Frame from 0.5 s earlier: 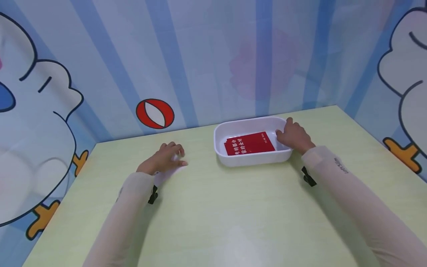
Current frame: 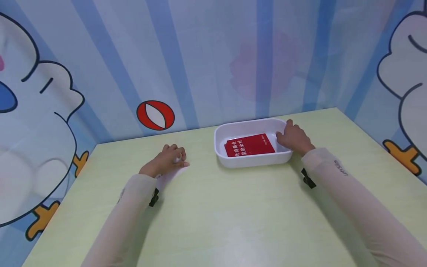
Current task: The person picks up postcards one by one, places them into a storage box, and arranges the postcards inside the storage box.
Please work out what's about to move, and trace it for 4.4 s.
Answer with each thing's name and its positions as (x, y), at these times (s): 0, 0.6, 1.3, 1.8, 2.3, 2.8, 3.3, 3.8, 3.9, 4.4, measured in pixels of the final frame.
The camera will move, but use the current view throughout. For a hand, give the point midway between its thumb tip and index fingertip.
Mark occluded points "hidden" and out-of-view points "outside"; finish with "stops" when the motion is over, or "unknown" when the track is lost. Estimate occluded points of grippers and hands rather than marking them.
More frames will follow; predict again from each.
pale pink postcard with red text: (168, 174) (167, 176) (169, 179) (171, 180) (172, 181) (175, 182) (183, 178) (191, 172) (193, 171) (200, 164)
left hand: (188, 161) (187, 162) (187, 159) (187, 161) (185, 163) (186, 161) (187, 155) (188, 148) (190, 147) (194, 144)

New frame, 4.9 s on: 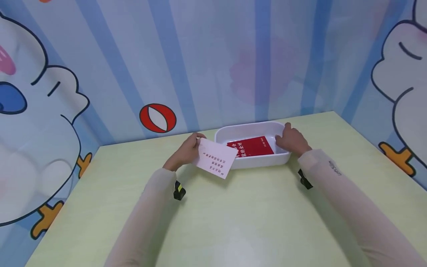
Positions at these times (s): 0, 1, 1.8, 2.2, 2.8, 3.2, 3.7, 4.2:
pale pink postcard with red text: (216, 157) (235, 140) (243, 140) (244, 142) (247, 143) stops
left hand: (203, 140) (215, 130) (223, 131) (225, 132) (228, 132) (228, 133) (227, 135) (228, 137)

